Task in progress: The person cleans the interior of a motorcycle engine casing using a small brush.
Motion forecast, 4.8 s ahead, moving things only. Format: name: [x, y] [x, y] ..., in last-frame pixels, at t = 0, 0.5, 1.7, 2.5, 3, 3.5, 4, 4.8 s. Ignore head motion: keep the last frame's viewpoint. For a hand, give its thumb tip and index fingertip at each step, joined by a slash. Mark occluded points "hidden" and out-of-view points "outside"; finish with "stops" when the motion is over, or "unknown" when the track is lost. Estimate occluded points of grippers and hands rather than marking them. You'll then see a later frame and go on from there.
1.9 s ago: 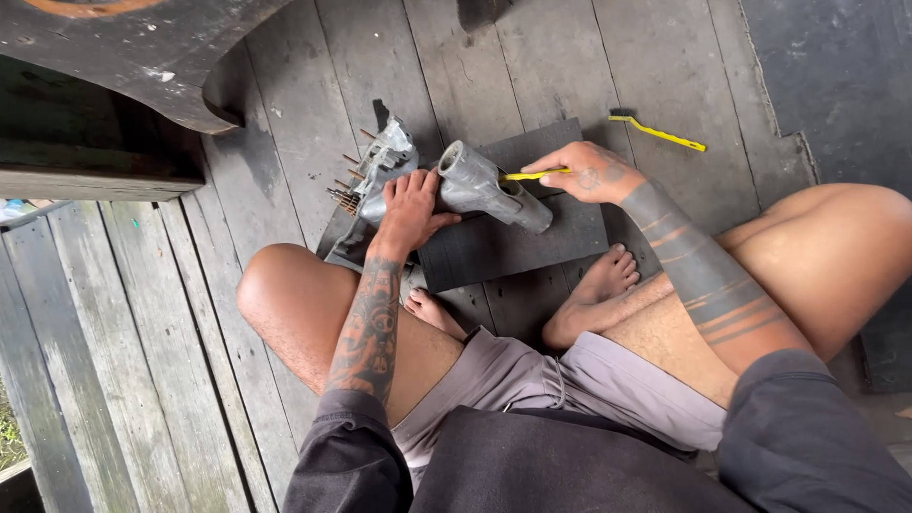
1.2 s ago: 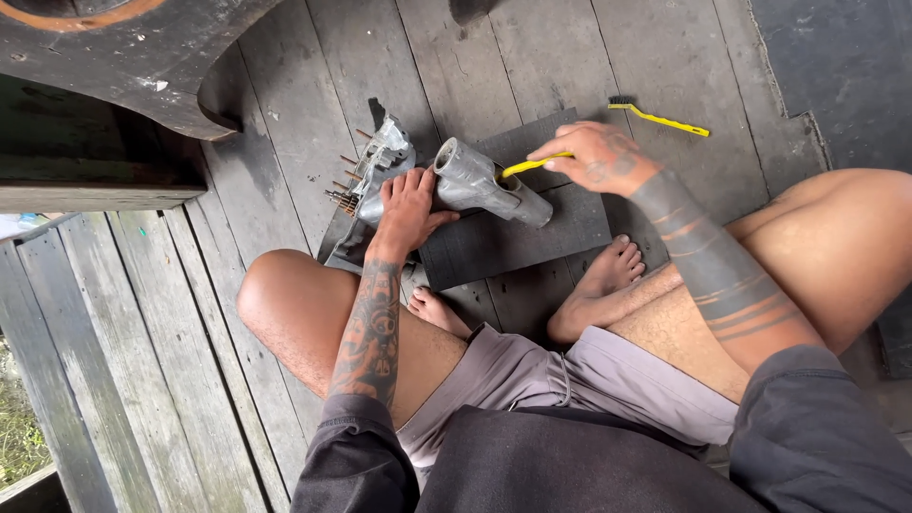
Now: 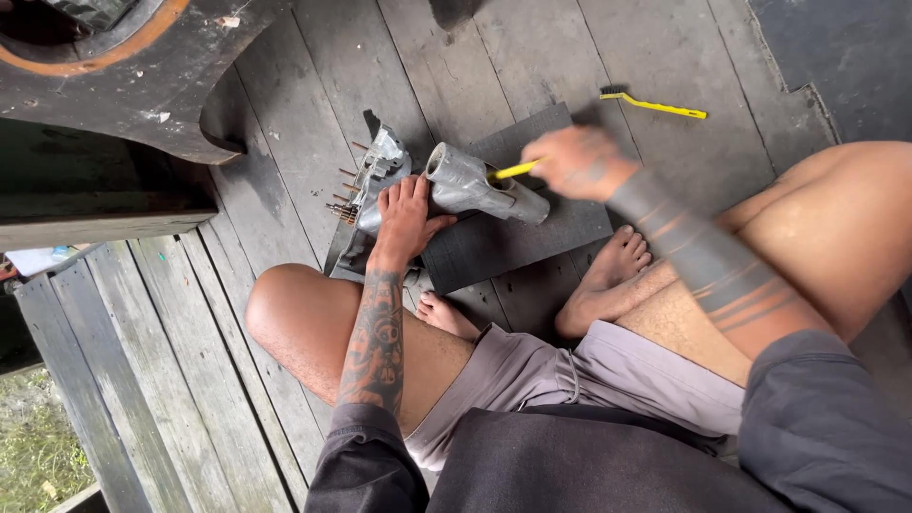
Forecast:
small yellow-handled wire brush: [519, 170] [539, 158] [534, 169] [531, 169] [514, 171] [529, 169] [535, 162] [526, 160]
right hand: [537, 169]/[527, 168] [584, 148]/[571, 147] [566, 157]/[554, 161] [566, 157]/[556, 156] [540, 167]/[529, 167] [569, 161]/[555, 157] [572, 158]/[559, 150] [548, 157]/[545, 154]

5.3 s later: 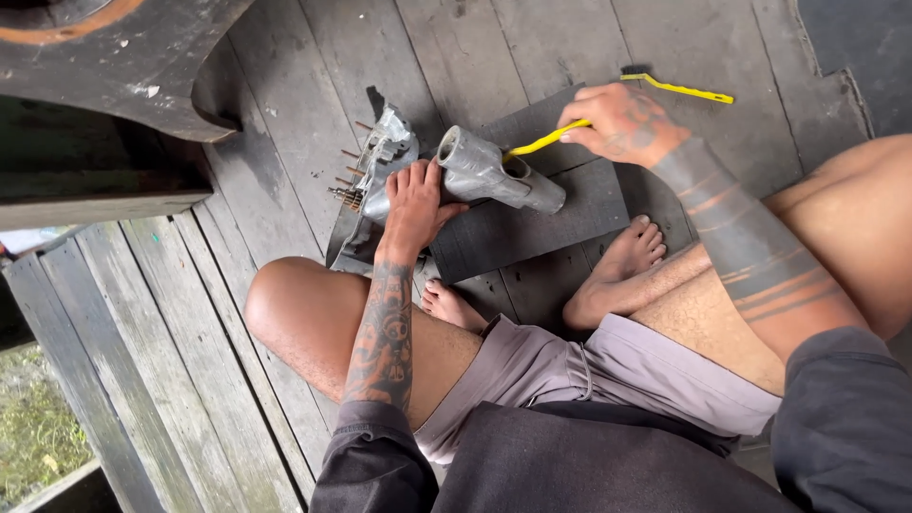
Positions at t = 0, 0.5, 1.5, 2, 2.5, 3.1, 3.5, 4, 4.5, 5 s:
small yellow-handled wire brush: [546, 140] [531, 147] [520, 153] [513, 154] [523, 153] [540, 150] [543, 153] [532, 157] [514, 172] [526, 159]
right hand: [574, 137]/[569, 132] [558, 142]/[553, 138] [540, 148]/[535, 150] [531, 149]/[525, 156] [547, 144]/[551, 156] [573, 137]/[570, 155] [583, 137]/[580, 160] [561, 146]/[562, 174] [532, 174]/[537, 191] [554, 150]/[560, 175]

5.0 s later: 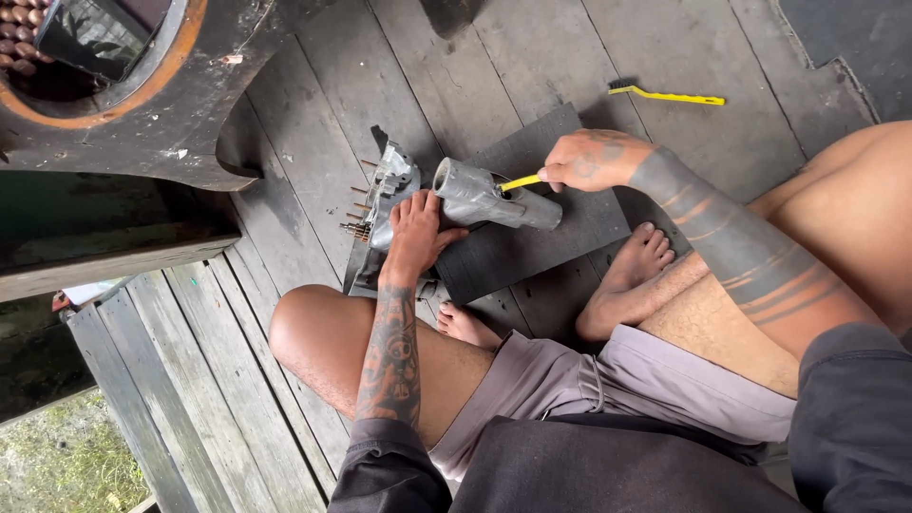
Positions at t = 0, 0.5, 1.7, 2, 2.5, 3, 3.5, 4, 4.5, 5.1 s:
small yellow-handled wire brush: [523, 181] [522, 184] [513, 186] [514, 193] [540, 173] [517, 180] [511, 184] [529, 172] [517, 180] [518, 177]
right hand: [549, 171]/[557, 194] [547, 175]/[549, 201] [531, 175]/[528, 179] [520, 200]/[506, 194] [566, 169]/[552, 161] [534, 180]/[526, 177] [524, 183]/[519, 177] [560, 158]/[553, 155] [540, 173]/[537, 174] [538, 172]/[536, 168]

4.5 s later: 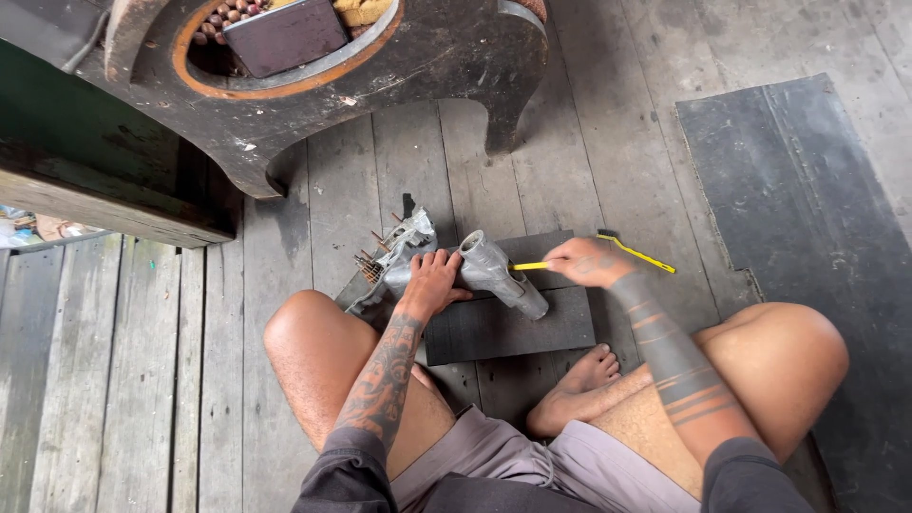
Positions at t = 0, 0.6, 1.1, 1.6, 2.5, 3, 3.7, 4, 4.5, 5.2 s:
right hand: [554, 265]/[546, 267] [546, 266]/[543, 265] [561, 258]/[561, 263] [529, 271]/[528, 283] [540, 264]/[546, 271] [550, 260]/[559, 270] [546, 262]/[553, 269] [532, 265]/[537, 271] [560, 261]/[566, 270] [556, 259]/[556, 268]

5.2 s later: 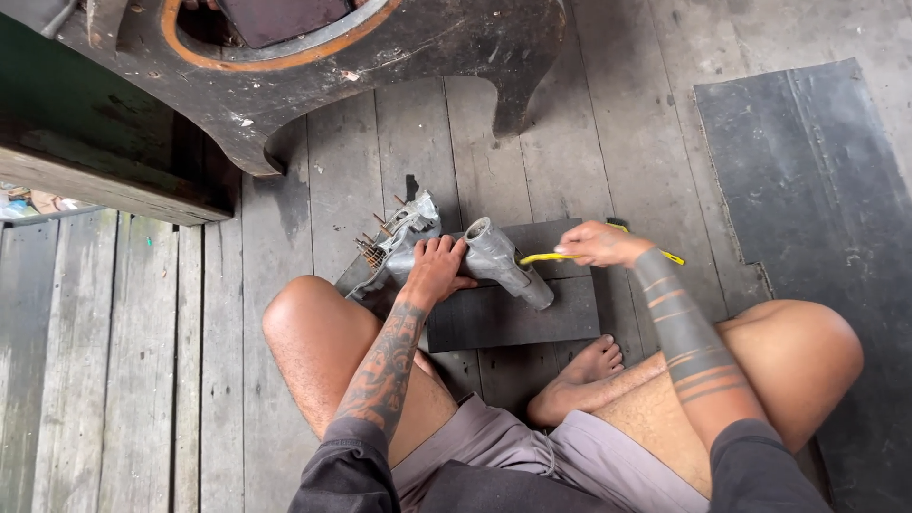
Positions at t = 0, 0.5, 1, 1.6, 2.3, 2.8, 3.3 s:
small yellow-handled wire brush: [549, 256] [558, 251] [557, 251] [532, 258] [525, 259] [538, 257] [551, 253]
right hand: [562, 249]/[562, 259] [571, 244]/[573, 256] [569, 244]/[572, 258] [543, 254]/[547, 263] [530, 255]/[534, 266] [552, 252]/[557, 264] [568, 248]/[577, 259]

